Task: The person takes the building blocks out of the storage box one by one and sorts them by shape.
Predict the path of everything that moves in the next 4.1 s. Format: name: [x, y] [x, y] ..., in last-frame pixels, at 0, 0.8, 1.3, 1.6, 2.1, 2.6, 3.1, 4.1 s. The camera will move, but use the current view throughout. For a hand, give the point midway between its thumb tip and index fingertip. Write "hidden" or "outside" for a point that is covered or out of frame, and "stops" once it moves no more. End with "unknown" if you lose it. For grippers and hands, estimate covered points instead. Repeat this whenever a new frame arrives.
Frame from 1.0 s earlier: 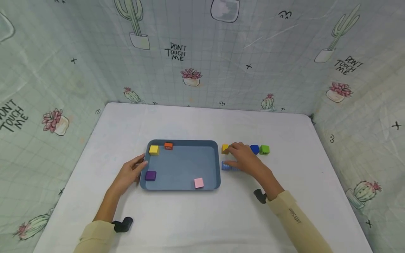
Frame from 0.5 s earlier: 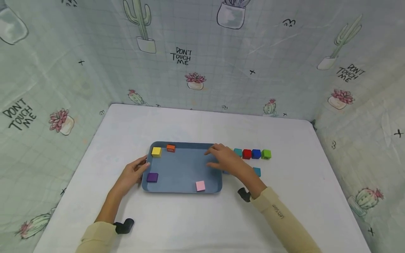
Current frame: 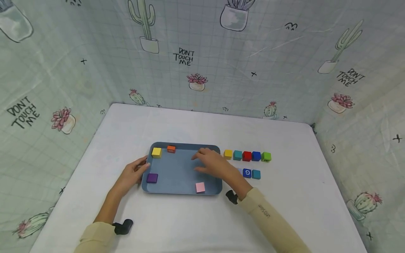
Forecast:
purple square block: [152, 179] [152, 179] [152, 179] [151, 179] [153, 178] [153, 180] [154, 181] [175, 170]
right hand: [192, 166] [166, 170] [152, 177] [151, 178] [158, 179] [152, 179] [154, 177] [176, 168]

